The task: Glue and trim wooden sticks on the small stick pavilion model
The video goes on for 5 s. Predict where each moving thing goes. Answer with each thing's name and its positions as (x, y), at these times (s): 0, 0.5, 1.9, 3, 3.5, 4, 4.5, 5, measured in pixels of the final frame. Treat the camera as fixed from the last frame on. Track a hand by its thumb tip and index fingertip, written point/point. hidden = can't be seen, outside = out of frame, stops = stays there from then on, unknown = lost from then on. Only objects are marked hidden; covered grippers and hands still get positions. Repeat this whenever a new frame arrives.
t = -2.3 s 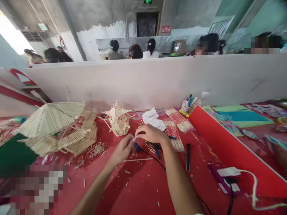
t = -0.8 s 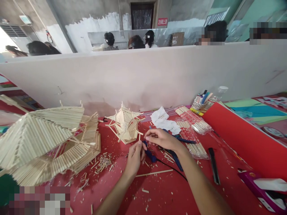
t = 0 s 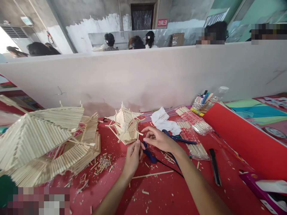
short wooden stick: (138, 138) (138, 138) (150, 155) hidden hidden hidden hidden hidden
left hand: (140, 139)/(144, 149) (140, 139)/(143, 150) (150, 158)/(143, 163) (148, 161)/(142, 165) stops
right hand: (144, 140)/(141, 134) (144, 140)/(141, 134) (140, 135)/(138, 134) (141, 136)/(141, 138) (141, 136)/(140, 137) (141, 136)/(139, 137) (142, 137)/(140, 138) (139, 136)/(139, 137)

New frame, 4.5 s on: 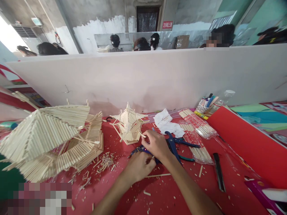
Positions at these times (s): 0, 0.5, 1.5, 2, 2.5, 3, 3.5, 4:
left hand: (151, 162)/(146, 166) (151, 162)/(146, 166) (151, 162)/(146, 166) (151, 162)/(147, 167) (151, 162)/(148, 169) (151, 162)/(148, 168) (151, 162)/(148, 168) (146, 146)/(146, 157)
right hand: (145, 138)/(143, 138) (142, 136)/(142, 138) (143, 137)/(141, 139) (143, 138)/(141, 139) (143, 138)/(142, 140) (143, 138)/(142, 140) (143, 138)/(142, 142) (146, 144)/(141, 139)

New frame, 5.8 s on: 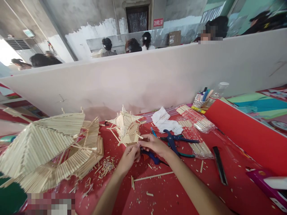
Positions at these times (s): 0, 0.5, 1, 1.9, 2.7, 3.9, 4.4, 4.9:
light blue pen: (154, 134) (154, 134) (154, 134) (154, 134) (154, 134) (154, 128) (153, 132) (153, 129)
clear and blue pen cap: hidden hidden hidden hidden (153, 129) (150, 124) (150, 130) (151, 128)
right hand: (137, 143)/(138, 145) (137, 143)/(137, 144) (137, 142)/(138, 145) (137, 142)/(138, 144) (161, 131)/(160, 132) (153, 129)/(152, 127) (151, 132)/(152, 131) (152, 130)/(153, 129)

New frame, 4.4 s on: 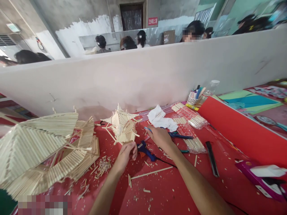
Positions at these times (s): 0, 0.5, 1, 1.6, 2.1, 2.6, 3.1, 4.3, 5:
light blue pen: (149, 130) (149, 127) (149, 130) (147, 128) (147, 129) (141, 132) (140, 132) (141, 132) (155, 127)
right hand: (147, 130)/(148, 129) (148, 128)/(149, 127) (148, 132)/(152, 130) (153, 131)/(147, 133) (145, 133)/(139, 134) (137, 136)/(137, 136) (137, 137)/(137, 137) (137, 136)/(137, 137) (154, 126)/(149, 123)

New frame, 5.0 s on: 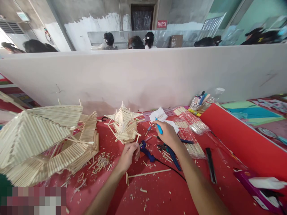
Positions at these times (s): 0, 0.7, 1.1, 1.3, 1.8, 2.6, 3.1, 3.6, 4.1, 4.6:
short wooden stick: (138, 140) (142, 143) (142, 143) (142, 143) (142, 143) (142, 143) (141, 142) (139, 140) (145, 144) (147, 146)
light blue pen: (159, 127) (151, 135) (151, 136) (150, 136) (149, 136) (149, 135) (150, 135) (152, 131) (157, 150) (156, 147)
left hand: (139, 143)/(136, 155) (142, 148)/(139, 162) (142, 147)/(140, 163) (143, 147)/(140, 162) (143, 147)/(140, 161) (142, 148)/(140, 162) (141, 147)/(139, 162) (141, 144)/(139, 157) (146, 149)/(145, 160) (148, 151)/(148, 163)
right hand: (156, 127)/(151, 123) (154, 137)/(145, 133) (153, 137)/(145, 133) (152, 136)/(145, 133) (152, 137)/(145, 132) (154, 138)/(145, 131) (152, 134)/(146, 132) (154, 132)/(148, 130) (151, 155)/(153, 151) (150, 155)/(151, 148)

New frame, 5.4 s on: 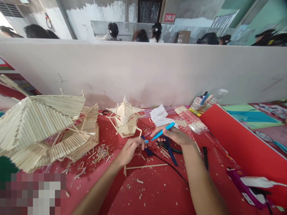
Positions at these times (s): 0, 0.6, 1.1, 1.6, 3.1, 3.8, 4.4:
short wooden stick: (140, 135) (140, 135) (140, 135) (140, 135) (143, 136) (143, 136) (146, 140)
light blue pen: (163, 131) (160, 134) (159, 138) (155, 135) (163, 118) (153, 121) (154, 126)
left hand: (142, 139)/(143, 150) (142, 139)/(145, 150) (142, 138)/(144, 150) (141, 138)/(143, 150) (144, 140)/(145, 151) (144, 141)/(145, 151) (147, 143)/(148, 151)
right hand: (160, 130)/(153, 138) (153, 140)/(152, 138) (153, 146)/(149, 143) (153, 135)/(154, 136) (164, 116)/(159, 112) (155, 126)/(147, 123) (146, 137)/(148, 141)

